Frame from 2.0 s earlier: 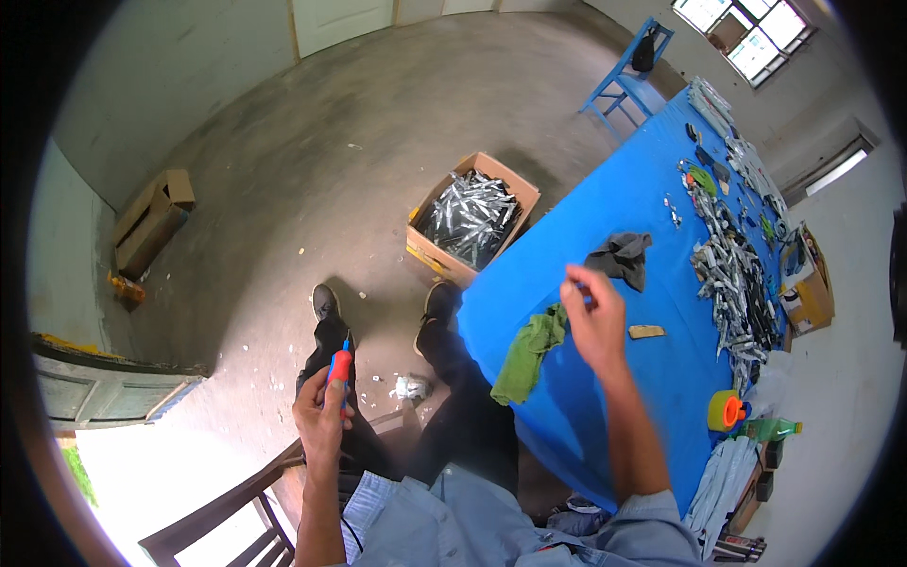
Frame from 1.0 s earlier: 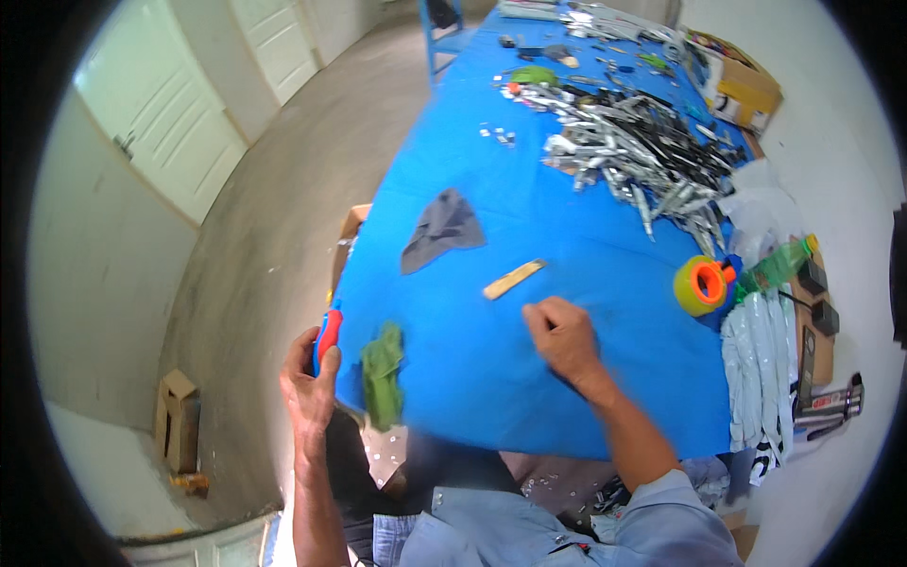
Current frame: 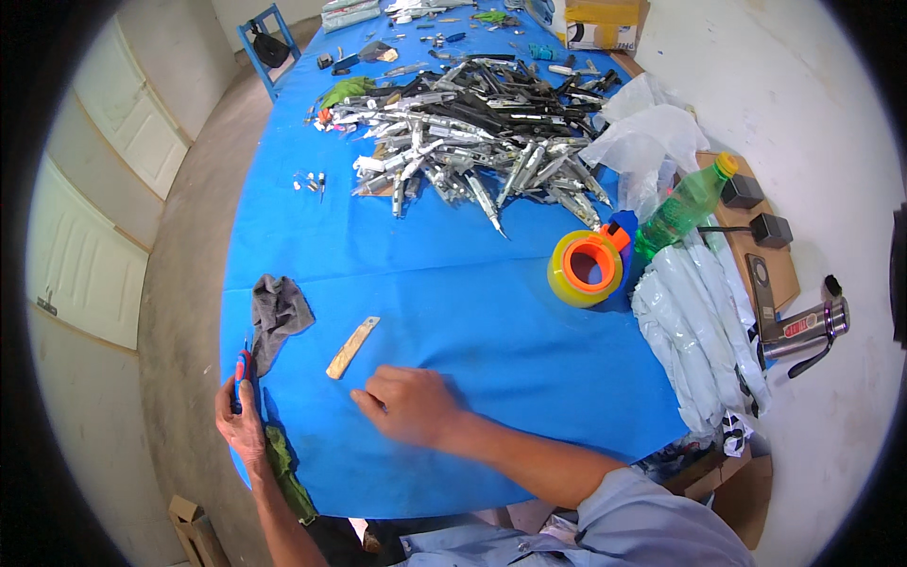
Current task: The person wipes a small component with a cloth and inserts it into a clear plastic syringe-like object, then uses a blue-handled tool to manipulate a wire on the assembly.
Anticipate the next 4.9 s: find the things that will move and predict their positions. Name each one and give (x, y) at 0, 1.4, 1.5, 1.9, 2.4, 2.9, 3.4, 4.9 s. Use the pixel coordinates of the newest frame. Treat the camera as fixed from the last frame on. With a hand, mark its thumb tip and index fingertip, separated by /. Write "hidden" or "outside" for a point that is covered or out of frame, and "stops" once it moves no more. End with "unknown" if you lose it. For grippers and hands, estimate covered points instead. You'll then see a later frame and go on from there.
clear and silver syringe-like assembly: (483, 201) (483, 201) (483, 201) (483, 201) (483, 201) (483, 201) (483, 201) (444, 326)
right hand: (359, 395)/(379, 402) (355, 398)/(379, 405) (355, 397)/(378, 404) (355, 397)/(376, 404) (355, 398)/(378, 404) (359, 398)/(382, 402) (371, 386)/(375, 377) (453, 350)/(448, 339)

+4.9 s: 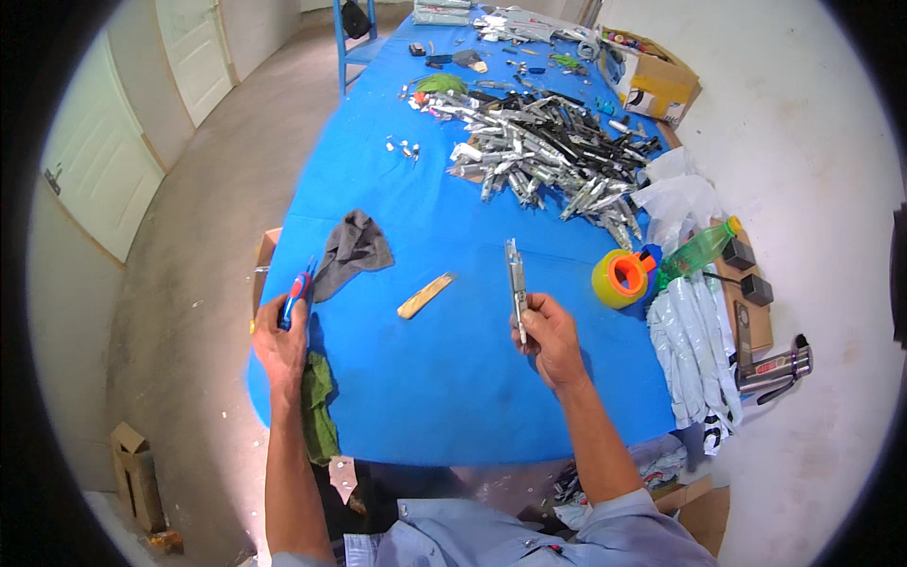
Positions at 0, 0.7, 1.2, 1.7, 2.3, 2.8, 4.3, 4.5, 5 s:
clear and silver syringe-like assembly: (517, 292) (441, 329) (440, 328) (438, 334) (424, 346) (426, 342) (437, 351) (438, 350) (433, 355)
left hand: (297, 305)/(285, 298) (296, 309)/(279, 298) (294, 309)/(279, 299) (294, 308)/(278, 297) (294, 307)/(278, 297) (295, 307)/(277, 297) (396, 334)/(390, 326) (390, 339)/(385, 331) (390, 336)/(384, 331)
right hand: (523, 312)/(515, 304) (452, 352)/(432, 333) (448, 353)/(431, 331) (439, 366)/(430, 335) (435, 371)/(425, 338) (437, 362)/(424, 339) (442, 348)/(425, 352) (441, 344)/(426, 350) (439, 353)/(424, 356)

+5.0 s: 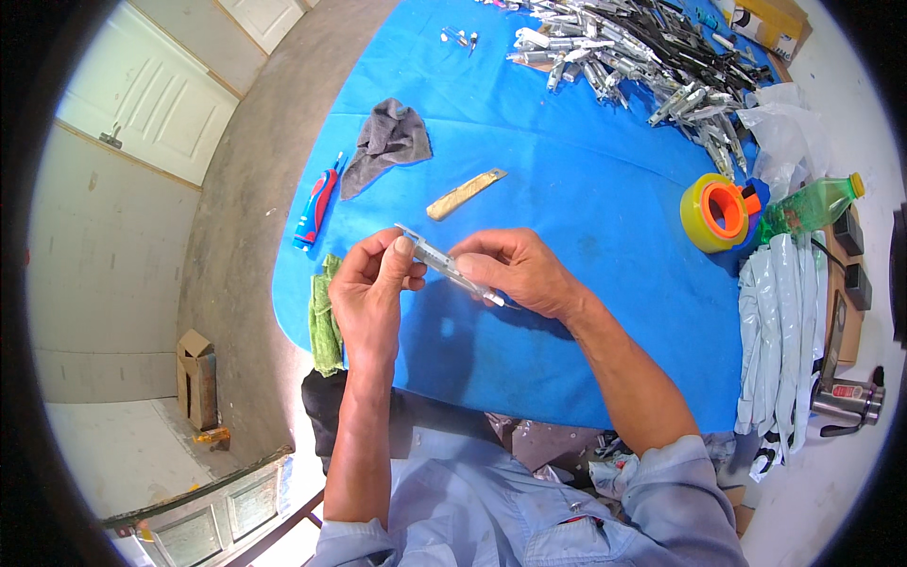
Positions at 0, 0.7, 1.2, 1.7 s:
clear and silver syringe-like assembly: (449, 268) (443, 271) (447, 272) (440, 287)
left hand: (401, 239)/(403, 234) (403, 247)/(409, 254) (357, 259)/(396, 258) (315, 272)/(311, 271)
right hand: (461, 265)/(447, 267) (459, 281)/(444, 277) (460, 280)/(444, 272) (453, 296)/(449, 280)

